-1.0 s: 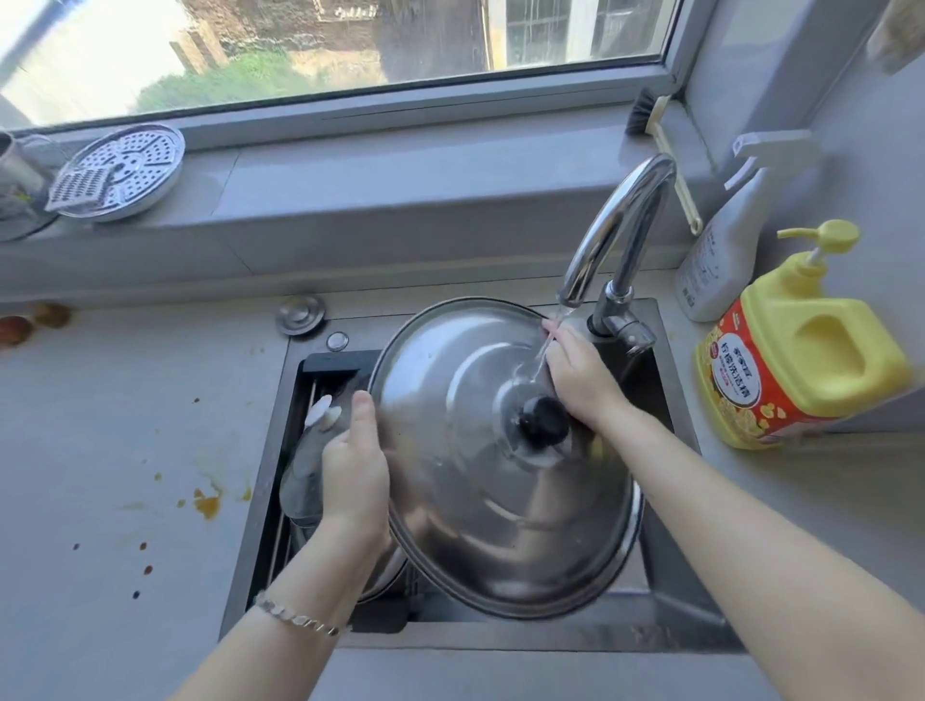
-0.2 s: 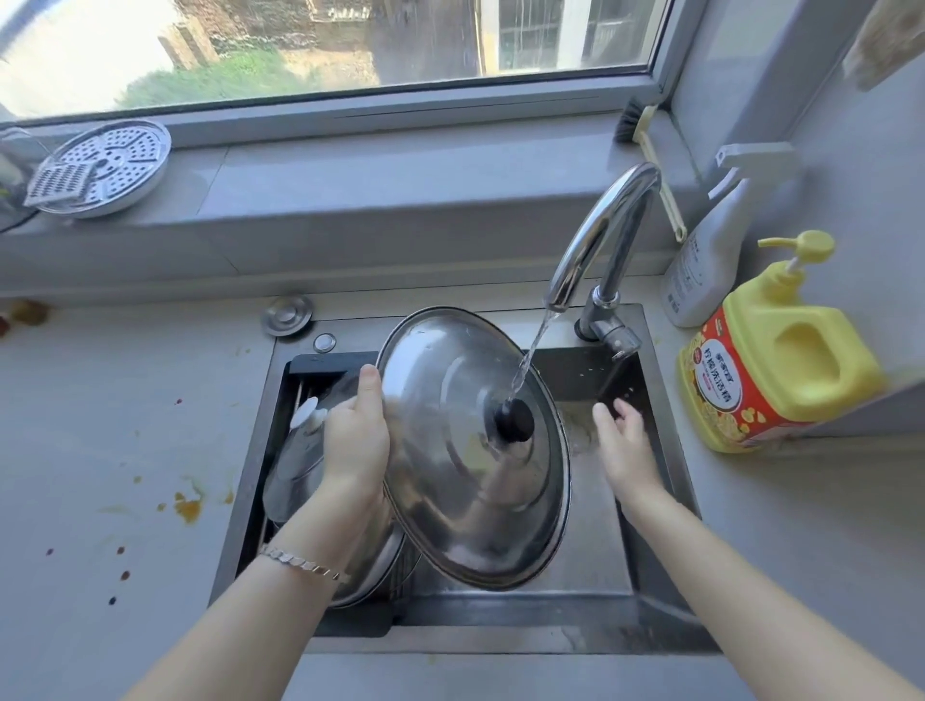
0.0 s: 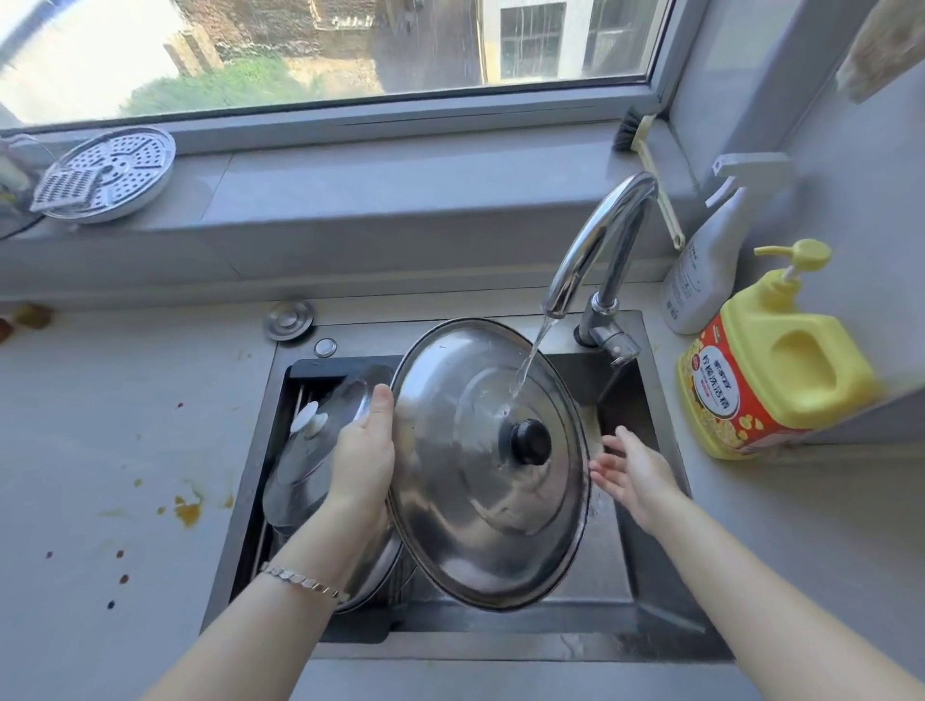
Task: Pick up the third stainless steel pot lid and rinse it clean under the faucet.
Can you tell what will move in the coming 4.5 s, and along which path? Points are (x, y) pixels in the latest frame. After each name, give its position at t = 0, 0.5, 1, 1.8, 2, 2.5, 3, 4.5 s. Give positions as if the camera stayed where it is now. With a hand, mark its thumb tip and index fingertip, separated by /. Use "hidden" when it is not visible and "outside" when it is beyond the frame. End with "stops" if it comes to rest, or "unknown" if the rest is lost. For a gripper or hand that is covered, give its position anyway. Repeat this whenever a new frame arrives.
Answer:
large stainless steel pot lid with black knob: (491, 461) (554, 475) (541, 474) (475, 457) (474, 463) (471, 476) (489, 456) (315, 510)
left hand: (381, 377)/(417, 421) (416, 455)/(441, 476) (412, 434)/(447, 448) (458, 375)/(444, 420) (454, 375)/(443, 420) (423, 365)/(442, 428) (313, 493)/(325, 506) (232, 569)/(245, 552)
right hand: (614, 430)/(598, 445) (653, 398)/(647, 418) (660, 438)/(640, 469) (582, 370)/(577, 352) (549, 378)/(563, 372) (497, 435)/(496, 436) (509, 419)/(505, 427) (243, 507)/(271, 474)

